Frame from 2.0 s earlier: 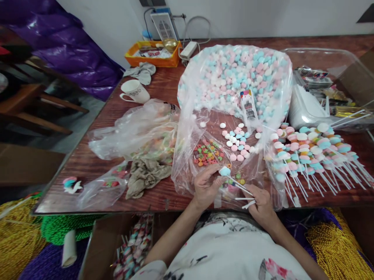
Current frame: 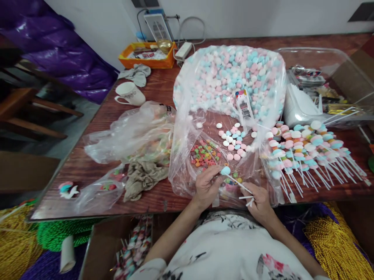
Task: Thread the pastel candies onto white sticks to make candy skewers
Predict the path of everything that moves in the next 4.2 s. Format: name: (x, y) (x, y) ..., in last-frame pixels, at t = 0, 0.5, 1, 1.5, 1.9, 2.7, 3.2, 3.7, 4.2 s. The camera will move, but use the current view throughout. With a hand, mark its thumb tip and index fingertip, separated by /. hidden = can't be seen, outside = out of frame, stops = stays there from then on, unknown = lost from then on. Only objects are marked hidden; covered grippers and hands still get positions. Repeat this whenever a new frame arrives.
white skewer stick: (238, 184) (239, 184) (240, 184) (236, 181) (236, 184) (234, 183) (231, 188) stops
bunch of white sticks: (248, 199) (251, 194) (247, 196) (241, 198) (241, 202) (241, 197) (240, 206) (241, 203) (238, 205)
pastel blue candy: (225, 170) (225, 172) (227, 178) (222, 173) (220, 175) (219, 174) (218, 176) stops
left hand: (224, 177)/(226, 169) (225, 181)/(223, 171) (224, 188)/(224, 181) (220, 180)/(222, 174) (217, 184)/(224, 182) (213, 176)/(217, 169) (211, 176)/(208, 167) (216, 179)/(213, 172) (218, 181)/(215, 173)
right hand: (245, 192)/(237, 188) (246, 192)/(239, 193) (249, 195)/(237, 190) (253, 200)/(241, 190) (253, 202)/(240, 193) (246, 197)/(233, 190) (245, 200)/(233, 192) (242, 199)/(232, 196) (239, 199)/(230, 196)

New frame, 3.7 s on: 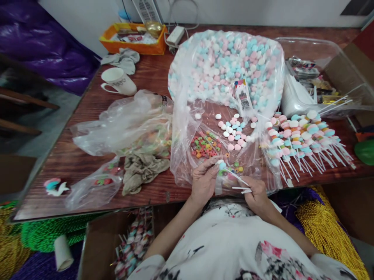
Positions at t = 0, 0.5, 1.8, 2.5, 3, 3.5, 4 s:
white skewer stick: (236, 177) (234, 177) (241, 180) (257, 167) (255, 168) (254, 170) (247, 171)
bunch of white sticks: (243, 190) (240, 191) (242, 190) (273, 179) (271, 180) (270, 181) (255, 185)
pastel blue candy: (223, 166) (221, 166) hidden (258, 171) (256, 172) (255, 173) (248, 172)
white candy: (220, 163) (218, 163) hidden (258, 168) (256, 169) (254, 170) (246, 170)
left hand: (220, 167)/(217, 160) (221, 169)/(217, 162) (238, 191)/(252, 186) (238, 190)/(246, 190) (224, 166)/(229, 165) (226, 165)/(230, 165) (208, 143)/(213, 141)
right hand: (244, 185)/(234, 184) (241, 186)/(233, 184) (248, 185)/(240, 186) (260, 177)/(261, 186) (259, 178)/(259, 186) (257, 181)/(256, 187) (256, 182)/(246, 176)

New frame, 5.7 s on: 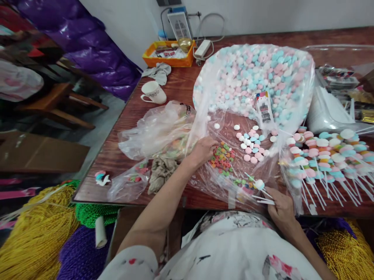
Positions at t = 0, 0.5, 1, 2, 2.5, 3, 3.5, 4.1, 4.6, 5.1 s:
white skewer stick: (259, 185) (259, 186) (259, 186) (259, 187) (258, 187) (246, 189) (245, 187) (247, 187) (251, 186) (249, 190)
bunch of white sticks: (265, 200) (265, 201) (265, 202) (263, 204) (262, 205) (255, 211) (249, 206) (247, 207) (259, 202) (254, 204)
pastel blue candy: (261, 186) (261, 187) (260, 187) (261, 188) (259, 188) (249, 191) (247, 188) (248, 188) (253, 187) (249, 189)
white candy: (259, 184) (259, 184) (259, 185) (259, 186) (258, 186) (247, 189) (246, 186) (245, 186) (250, 185) (247, 187)
orange candy ring: hidden hidden hidden hidden hidden (224, 175) (227, 178) (235, 176) (240, 177) (239, 182)
left hand: (212, 148)/(219, 147) (212, 147)/(216, 148) (218, 165)/(222, 168) (221, 168)/(226, 166) (220, 173)/(226, 173) (224, 179)/(222, 168) (226, 182)/(230, 180) (230, 183)/(238, 182) (237, 182)/(237, 180) (238, 181)/(240, 173)
right hand: (268, 197)/(260, 189) (268, 198)/(261, 190) (268, 198)/(262, 190) (268, 200)/(261, 190) (268, 199)/(261, 191) (260, 204)/(250, 194) (259, 202)/(248, 193) (258, 203)/(248, 195) (262, 201)/(251, 192) (259, 202)/(248, 194)

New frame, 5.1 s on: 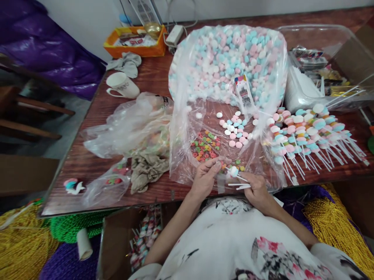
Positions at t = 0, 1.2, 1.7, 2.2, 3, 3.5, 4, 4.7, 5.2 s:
white skewer stick: (236, 173) (253, 163) (251, 163) (246, 168) (237, 178) (234, 180) (230, 187) (234, 185) (249, 164)
bunch of white sticks: (241, 186) (265, 175) (262, 177) (254, 184) (240, 197) (237, 192) (233, 196) (238, 194) (258, 174)
pastel blue candy: (236, 173) (254, 165) (252, 165) (248, 170) (240, 179) (236, 181) (228, 186) (233, 184) (253, 167)
white candy: (233, 171) (254, 163) (251, 164) (246, 169) (238, 177) (234, 180) (227, 183) (231, 182) (251, 165)
orange candy ring: (223, 166) (252, 161) (250, 162) (244, 167) (234, 176) (230, 178) (224, 181) (239, 171) (249, 164)
pastel pink candy: hidden hidden hidden hidden (216, 167) hidden hidden hidden (247, 161)
white candy: hidden hidden hidden hidden (213, 168) hidden hidden hidden (246, 159)
left hand: (222, 164)/(224, 158) (222, 121)/(221, 125) (238, 113)/(239, 115) (239, 137)/(238, 137) (217, 172)/(217, 165) (211, 175)/(215, 175) (210, 177)/(216, 173) (226, 189)/(233, 179) (204, 161)/(206, 156)
right hand: (246, 183)/(235, 178) (257, 171)/(251, 172) (256, 172)/(249, 165) unknown

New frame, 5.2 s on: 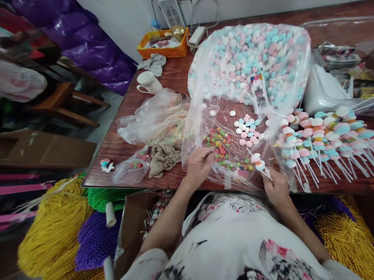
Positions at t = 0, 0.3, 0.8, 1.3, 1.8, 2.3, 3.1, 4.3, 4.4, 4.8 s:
white skewer stick: (258, 164) (259, 165) (253, 166) (252, 167) (248, 171) (247, 171) (249, 173) (256, 165) stops
bunch of white sticks: (266, 174) (264, 177) (257, 182) (255, 183) (250, 191) (248, 189) (253, 191) (262, 182) stops
pastel blue candy: (261, 167) (261, 168) (257, 170) (256, 170) (253, 174) (252, 173) (254, 176) (260, 168) stops
white candy: (260, 165) (260, 166) (255, 168) (255, 168) (252, 172) (251, 171) (252, 174) (259, 167) stops
orange candy ring: (258, 163) (258, 164) (254, 166) (252, 167) (249, 171) (248, 171) (249, 174) (257, 165) stops
pastel pink candy: (257, 160) (256, 161) (251, 164) (250, 164) (245, 169) (244, 169) (246, 172) (254, 163) stops
white candy: (255, 158) (255, 158) (249, 162) (248, 162) (243, 168) (242, 168) (244, 170) (253, 160) stops
red candy ring: hidden hidden hidden hidden (232, 162) (234, 165) (240, 170) (248, 159) stops
white candy: (233, 113) (233, 113) (233, 113) (233, 113) (233, 113) (233, 113) (233, 113) (233, 113) (231, 113) (233, 126)
white candy: hidden hidden hidden hidden (237, 123) (237, 123) (237, 123) (237, 123) (237, 123) (236, 132)
left hand: (214, 156)/(216, 151) (222, 152)/(224, 153) (223, 160)/(228, 161) (226, 159)/(231, 159) (232, 164)/(230, 159) (235, 169)/(234, 167) (240, 174)/(242, 170) (237, 123)/(235, 126) (233, 114)/(232, 116) (236, 118)/(236, 121)
right hand: (265, 174)/(259, 173) (266, 177)/(257, 170) (263, 180)/(255, 171) (263, 180)/(255, 172) (258, 182)/(252, 173) (259, 182)/(252, 174) (261, 184)/(251, 173) (266, 180)/(258, 168) stops

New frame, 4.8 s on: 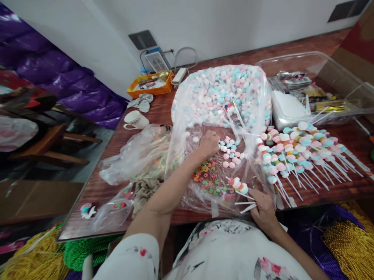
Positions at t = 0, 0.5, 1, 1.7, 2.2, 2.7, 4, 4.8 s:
white skewer stick: (241, 187) (237, 189) (231, 194) (230, 196) (228, 198) (226, 197) (226, 192) (267, 165)
bunch of white sticks: (247, 206) (246, 209) (239, 214) (237, 216) (237, 222) (235, 224) (226, 206) (275, 183)
pastel blue candy: (245, 191) (243, 193) (237, 198) (236, 199) (234, 202) (232, 203) (232, 195) (269, 170)
white candy: (243, 188) (242, 192) (235, 196) (234, 197) (233, 201) (230, 201) (230, 193) (268, 167)
orange candy ring: (241, 187) (239, 190) (233, 194) (232, 196) (229, 199) (227, 199) (227, 192) hidden
pastel pink candy: (238, 185) (235, 188) (229, 192) (228, 194) (225, 195) (223, 195) (224, 189) (264, 160)
white candy: (237, 183) (233, 186) (226, 190) (225, 192) (223, 194) (221, 193) (222, 188) (262, 157)
red candy ring: (231, 181) (229, 184) (222, 190) (221, 192) (218, 192) (217, 191) (219, 187) hidden
white candy: (215, 152) (218, 177) (208, 186) (208, 190) (210, 189) (211, 188) (217, 186) (258, 154)
white candy: (218, 158) (215, 178) (204, 184) (205, 188) (206, 190) (209, 189) (215, 184) (256, 152)
left hand: (218, 143)/(219, 145) (213, 178)/(213, 175) (204, 190)/(204, 180) (204, 194)/(204, 184) (210, 195)/(209, 183) (210, 193)/(212, 183) unknown
right hand: (254, 203)/(243, 192) (251, 204)/(240, 197) (248, 209)/(237, 202) (247, 212)/(236, 204) (244, 215)/(234, 208) (243, 217)/(232, 210) (243, 211)/(234, 207) (275, 189)/(265, 176)

